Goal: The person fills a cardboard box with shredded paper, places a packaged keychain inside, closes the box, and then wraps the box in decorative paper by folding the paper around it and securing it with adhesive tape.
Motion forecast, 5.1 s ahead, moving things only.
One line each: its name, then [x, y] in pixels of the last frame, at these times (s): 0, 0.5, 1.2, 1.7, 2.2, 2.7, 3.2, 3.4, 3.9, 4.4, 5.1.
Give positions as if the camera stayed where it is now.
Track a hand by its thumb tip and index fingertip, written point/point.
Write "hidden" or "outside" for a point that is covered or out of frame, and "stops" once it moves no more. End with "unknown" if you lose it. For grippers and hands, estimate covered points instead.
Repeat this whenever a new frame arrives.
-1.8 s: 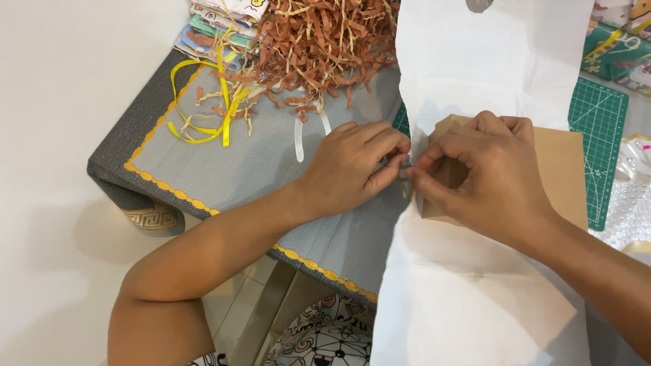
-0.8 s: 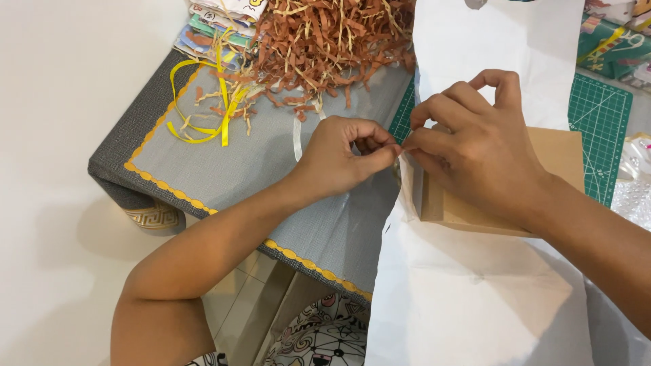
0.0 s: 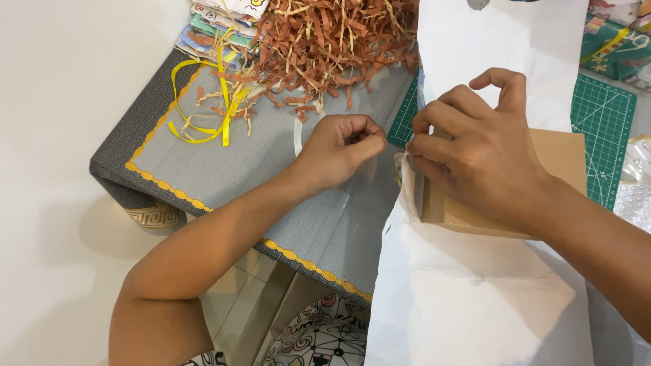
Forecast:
brown cardboard box: [507, 184] [507, 184] [507, 184] [507, 184] [507, 184] [506, 184] [501, 179] [501, 166] [491, 162] stops
left hand: [382, 142]/[383, 150] [399, 128]/[399, 157] [387, 133]/[383, 142] [364, 108]/[371, 121] [397, 22]/[386, 56] [369, 36]/[371, 27] outside/[219, 2] [261, 2]/[251, 12] [234, 15]/outside [341, 122]/[385, 95] [358, 205]/[401, 169]
right hand: [416, 130]/[419, 154] [415, 132]/[420, 154] [412, 134]/[409, 148] [524, 145]/[521, 149] [580, 143]/[589, 143] [558, 248]/[548, 138] [549, 251]/[541, 127] [545, 236]/[557, 112] [535, 223]/[553, 102] [562, 253]/[587, 102] [592, 214]/[566, 203]

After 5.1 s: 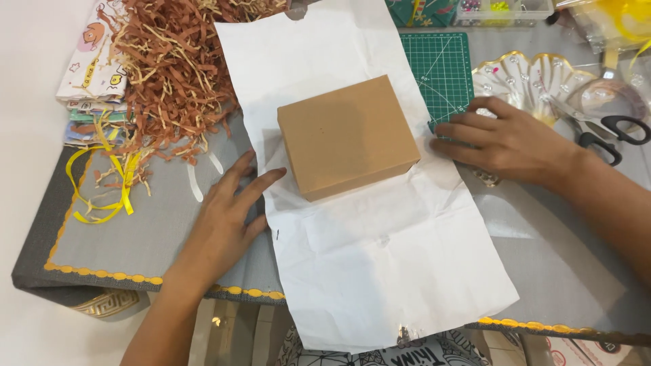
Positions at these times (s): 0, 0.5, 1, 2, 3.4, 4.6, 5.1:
brown cardboard box: [348, 136] [388, 129] [391, 121] hidden hidden hidden hidden
blue airplane-print wrapping paper with white back: [359, 175] [388, 168] [392, 152] [408, 105] [398, 113] [371, 110] [369, 112]
left hand: [265, 216]/[278, 172] [277, 163]/[302, 165] [322, 207]/[341, 197] [339, 98]/[302, 37] [364, 98]/[357, 82] [332, 54]/[357, 93] [349, 108]/[359, 98]
right hand: [457, 145]/[433, 144] [481, 163]/[472, 159] [488, 198]/[473, 172] [474, 152]/[478, 157] [496, 185]/[503, 151] [366, 170]/[368, 100] [367, 172]/[370, 95]

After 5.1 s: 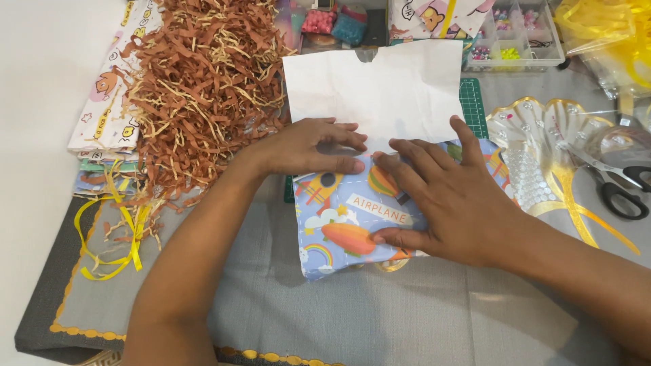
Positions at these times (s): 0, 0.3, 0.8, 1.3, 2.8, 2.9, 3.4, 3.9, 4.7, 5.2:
blue airplane-print wrapping paper with white back: [380, 178] [380, 175] [380, 179] [382, 176] [390, 171] [389, 171] [396, 172] [392, 169] [407, 191] [392, 194]
left hand: [358, 169]/[367, 152] [357, 161]/[362, 142] [355, 134]/[367, 140] [358, 170]/[376, 149] [420, 261]/[392, 194] [426, 254]/[393, 192] [417, 248]/[413, 191] [413, 249]/[413, 194] [415, 251]/[418, 196] [411, 246]/[406, 210]
right hand: [379, 238]/[380, 158] [381, 230]/[386, 164] [379, 232]/[389, 169] [388, 267]/[364, 179] [422, 277]/[380, 176] [425, 275]/[379, 174] [372, 115]/[369, 81] [377, 79]/[367, 29] [420, 125]/[429, 122] [432, 219]/[410, 197]

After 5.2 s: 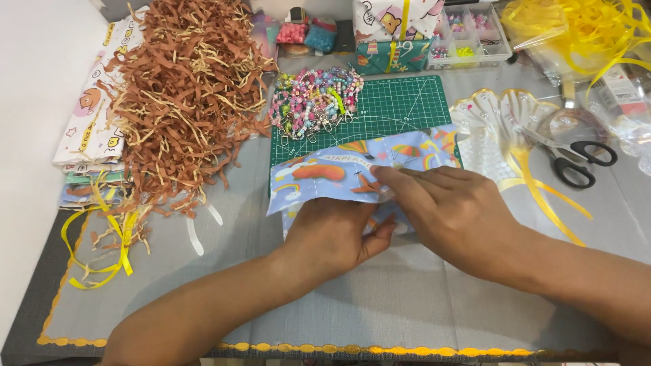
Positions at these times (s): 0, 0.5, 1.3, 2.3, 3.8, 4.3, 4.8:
blue airplane-print wrapping paper with white back: [366, 175] [384, 175] [387, 180] [384, 181] [391, 191] stops
left hand: [388, 223]/[381, 191] [400, 240]/[404, 228] [396, 229]/[378, 207] [379, 243]/[375, 214] [368, 210]/[384, 205] [370, 208]/[385, 205] [373, 210]/[387, 203]
right hand: [402, 193]/[380, 173] [406, 209]/[392, 191] [464, 216]/[448, 199] [391, 238]/[404, 206] [590, 158]/[606, 147] [586, 148]/[591, 137] [613, 37]/[643, 11]

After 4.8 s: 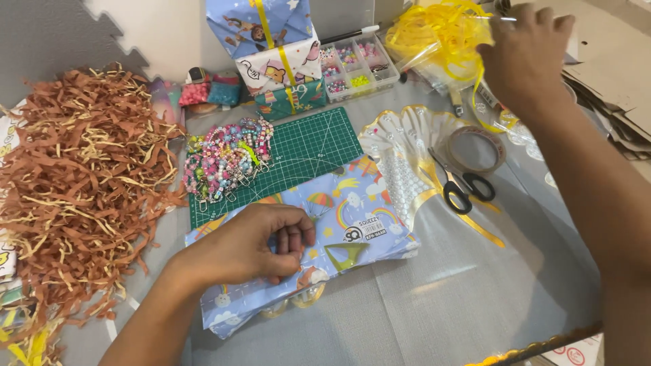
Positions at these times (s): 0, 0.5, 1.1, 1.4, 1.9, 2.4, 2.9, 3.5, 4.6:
black-handled scissors: [456, 182] [456, 182] [456, 182] [456, 182] [456, 182] [456, 182] [464, 181] [486, 201] [476, 178]
roll of clear adhesive tape: [475, 150] [475, 150] [475, 150] [475, 150] [475, 150] [475, 150] [475, 150] [475, 150] [452, 168]
left hand: [297, 263]/[309, 253] [297, 265]/[310, 251] [295, 264]/[309, 251] [295, 264]/[308, 253] [297, 262]/[308, 252] [297, 264]/[308, 253] [302, 263]/[313, 256] [326, 250]/[314, 258] [326, 249]/[307, 253]
right hand: [478, 47]/[494, 22] [385, 129]/[379, 132] [353, 43]/[347, 43] [345, 41]/[332, 41] [452, 100]/[444, 101] [409, 110]/[408, 112] [458, 202]/[484, 195] [481, 221]/[496, 209] [485, 181]/[480, 164]

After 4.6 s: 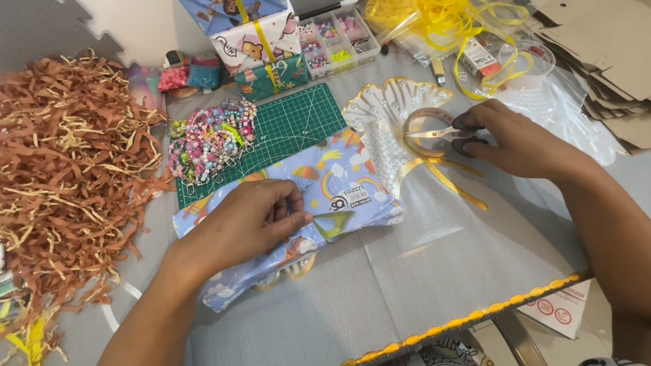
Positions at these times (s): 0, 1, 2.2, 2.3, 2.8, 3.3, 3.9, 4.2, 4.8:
black-handled scissors: [451, 134] [382, 111] [354, 154] [354, 155] [355, 151] [353, 152] [357, 152] [357, 165] [380, 189]
roll of clear adhesive tape: [431, 132] [360, 105] [348, 141] [347, 140] [349, 141] [342, 145] [349, 152] [349, 161] [342, 160]
left hand: [310, 218]/[292, 223] [320, 193]/[318, 166] [311, 152]/[311, 147] [307, 150]/[308, 147] [297, 142]/[304, 144] [299, 148]/[273, 118] [295, 147]/[262, 137] [293, 145]/[257, 137] [295, 148]/[260, 129]
right hand: [466, 146]/[462, 130] [399, 128]/[398, 101] [383, 174]/[386, 153] [381, 172]/[382, 153] [381, 173]/[383, 154] [386, 175]/[387, 149] [385, 169]/[383, 151] [394, 179]/[388, 163] [427, 180]/[415, 165]

